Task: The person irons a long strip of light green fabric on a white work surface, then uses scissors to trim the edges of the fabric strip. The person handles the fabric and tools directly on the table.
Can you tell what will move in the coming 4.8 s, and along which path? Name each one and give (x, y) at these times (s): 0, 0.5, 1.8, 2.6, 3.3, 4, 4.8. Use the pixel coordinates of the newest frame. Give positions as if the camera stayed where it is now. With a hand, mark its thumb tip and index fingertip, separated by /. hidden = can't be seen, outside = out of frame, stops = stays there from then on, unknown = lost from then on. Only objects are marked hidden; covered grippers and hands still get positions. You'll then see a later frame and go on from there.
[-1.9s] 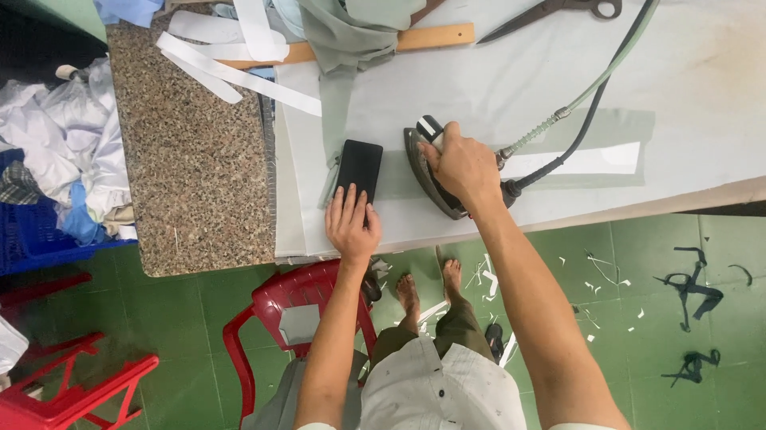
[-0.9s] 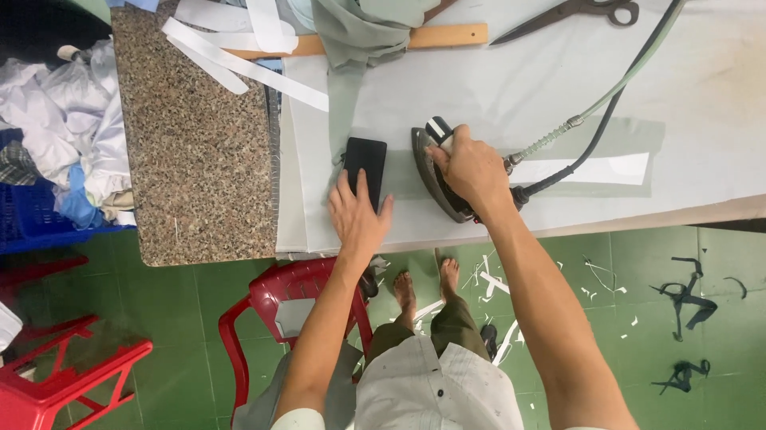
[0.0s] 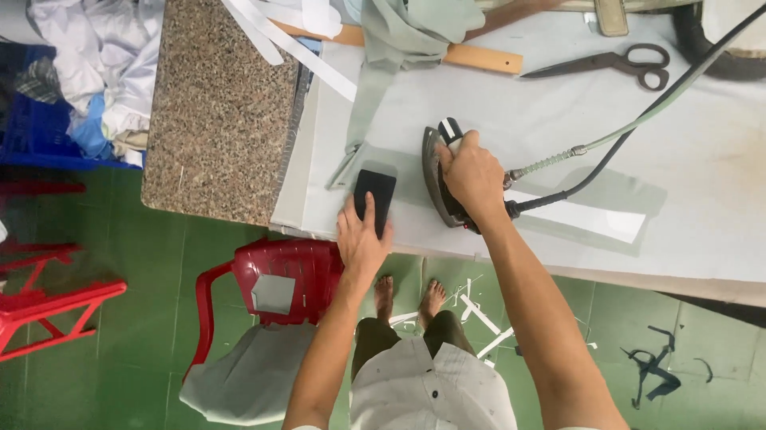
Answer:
black rectangular pressing block: (372, 208) (376, 220) (367, 191) stops
left hand: (388, 220)/(371, 194) (391, 232)/(374, 207) (386, 202)/(370, 173) stops
right hand: (440, 149)/(464, 157) (442, 150)/(464, 148) (441, 166)/(466, 174) stops

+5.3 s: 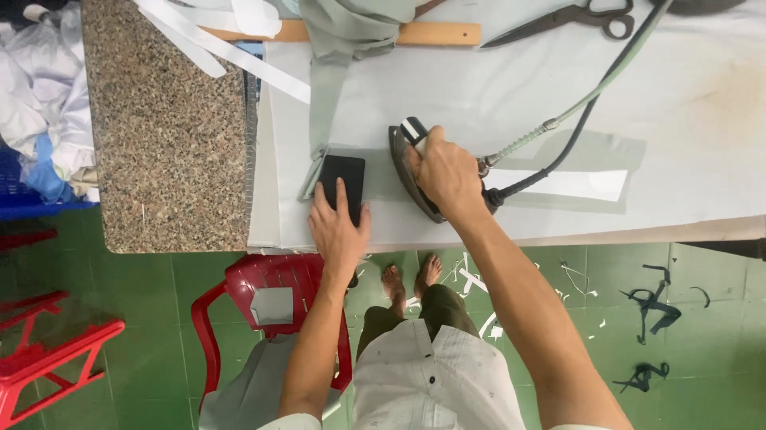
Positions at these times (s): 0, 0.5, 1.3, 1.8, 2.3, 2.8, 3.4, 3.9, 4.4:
metal steam iron: (429, 174) (437, 174) (431, 175) (429, 173) (430, 173) (429, 172) (430, 170) (450, 178) (601, 175)
black rectangular pressing block: (340, 196) (361, 223) (348, 200) (342, 187) (343, 187) (343, 187) (345, 186) (349, 187) (449, 178)
left hand: (365, 205)/(340, 178) (382, 233)/(362, 209) (366, 214)/(350, 185) (362, 200)/(345, 169) (363, 200)/(346, 170) (363, 200)/(346, 170) (363, 198)/(346, 170) (367, 198)/(350, 170) (445, 203)/(471, 160)
right hand: (409, 149)/(432, 155) (406, 148)/(429, 152) (403, 153)/(430, 155) (403, 152)/(430, 155) (403, 153)/(431, 156) (402, 153)/(431, 155) (406, 150)/(432, 155) (413, 168)/(437, 163) (570, 193)/(581, 172)

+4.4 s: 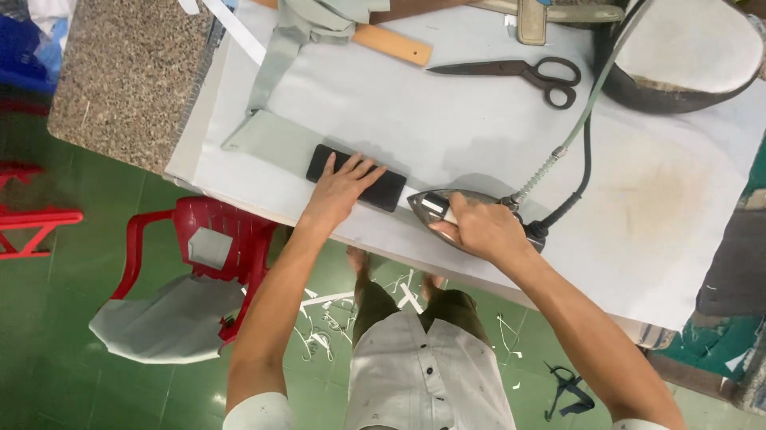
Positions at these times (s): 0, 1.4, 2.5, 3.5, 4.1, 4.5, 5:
metal steam iron: (472, 221) (386, 194) (719, 334) outside outside stops
black rectangular pressing block: (356, 178) (301, 152) (515, 216) (626, 187) stops
large dark tailor's scissors: (515, 69) (515, 69) (515, 69) (515, 69) (517, 73) (499, 119) (370, 241)
left hand: (349, 201)/(383, 170) (293, 177)/(318, 138) (533, 247)/(564, 220) (577, 293)/(579, 256) (476, 283)/(471, 256) (362, 244)/(342, 219) (313, 179)/(306, 145)
right hand: (437, 227)/(460, 213) (365, 194)/(392, 185) (650, 292)/(666, 295) outside (550, 93)/(546, 73) (507, 164)/(524, 131) (359, 281)/(364, 278)

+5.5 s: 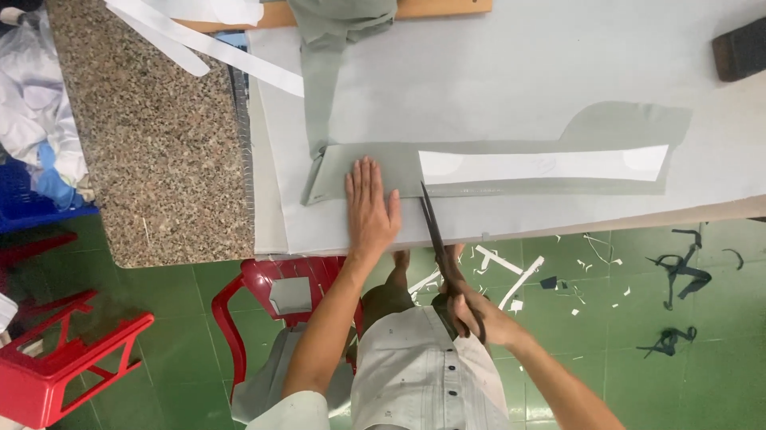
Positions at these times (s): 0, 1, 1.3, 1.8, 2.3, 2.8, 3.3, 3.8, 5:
large dark tailor's scissors: (443, 260) (427, 221) (461, 242) (659, 291) (691, 257) (675, 243) (662, 239) (686, 217) (764, 180)
left hand: (396, 192)/(376, 163) (397, 193)/(370, 164) (396, 194)/(371, 164) (552, 224)/(550, 188) (634, 194)/(662, 176) (634, 196)/(650, 189) (633, 198)/(643, 193) (642, 197)/(652, 192) (671, 199)/(669, 177)
right hand: (456, 293)/(437, 301) (426, 252)/(423, 270) (471, 271)/(462, 298) (659, 334)/(615, 325) (711, 301)/(645, 296) (676, 285)/(627, 277) (652, 275)/(619, 279) (678, 252)/(636, 261) (737, 222)/(702, 222)

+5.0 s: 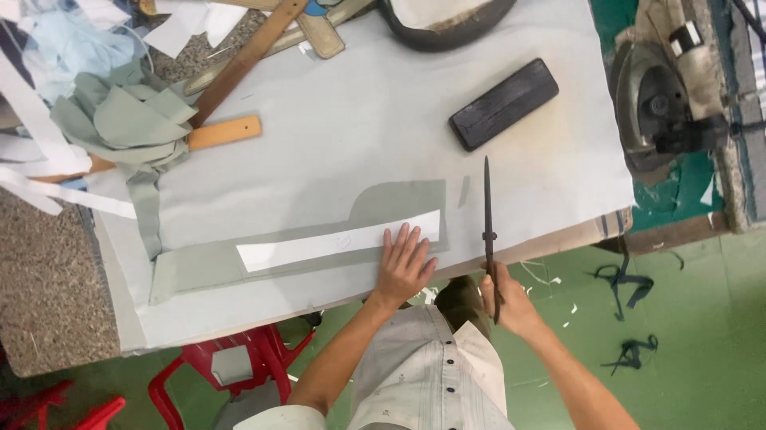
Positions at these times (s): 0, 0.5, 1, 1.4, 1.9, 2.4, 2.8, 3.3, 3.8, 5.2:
large dark tailor's scissors: (490, 236) (522, 190) (524, 187) (528, 200) (543, 227) (512, 239) (508, 239) (498, 236) (479, 238) (432, 242)
light green fabric strip with white interfacing: (341, 242) (341, 242) (341, 242) (341, 242) (341, 242) (369, 235) (370, 234) (369, 234) (365, 231) (361, 234)
left hand: (436, 259)/(429, 241) (438, 245)/(406, 237) (500, 238)/(456, 240) (478, 238)/(431, 236) (480, 264)/(477, 260) (454, 250)/(459, 246) (454, 250)/(461, 246) (456, 249)/(461, 245) (458, 247)/(462, 244) (411, 254)/(373, 257)
right hand: (484, 274)/(480, 271) (556, 223)/(542, 213) (569, 213)/(551, 203) (578, 216)/(566, 210) (588, 232)/(588, 237) (553, 253)/(548, 251) (549, 255)/(544, 250) (536, 247)/(535, 246) (511, 248)/(525, 246) (462, 252)/(469, 250)

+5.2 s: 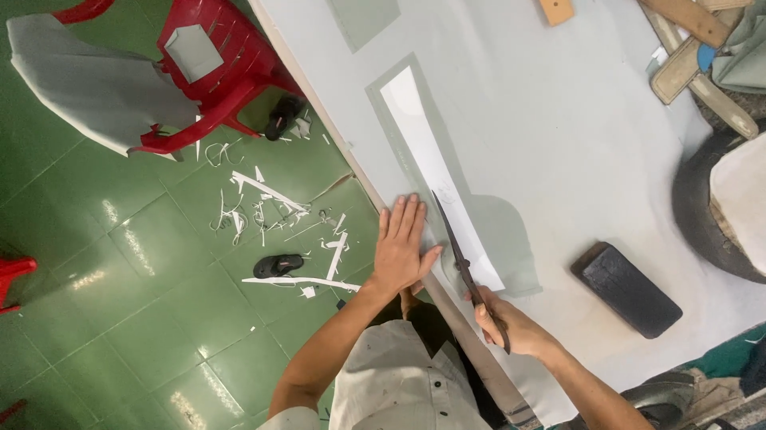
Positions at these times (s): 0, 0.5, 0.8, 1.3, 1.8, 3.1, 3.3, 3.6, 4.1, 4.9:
large dark tailor's scissors: (462, 264) (462, 259) (460, 258) (459, 247) (452, 232) (429, 180) (427, 173) (426, 169) (411, 148) (495, 194)
left hand: (442, 246)/(423, 204) (441, 244)/(422, 205) (440, 244)/(422, 204) (436, 242)/(425, 204) (437, 244)/(426, 205) (414, 189)/(401, 146) (413, 188)/(399, 144) (413, 188)/(399, 145) (411, 189)/(398, 145) (357, 155)/(356, 152)
right hand: (476, 305)/(461, 302) (480, 298)/(460, 296) (479, 295)/(460, 298) (474, 283)/(461, 288) (465, 262)/(463, 281) (442, 205)/(447, 237) (438, 198)/(442, 226) (438, 194)/(444, 226) (422, 171)/(427, 205) (501, 230)/(481, 247)

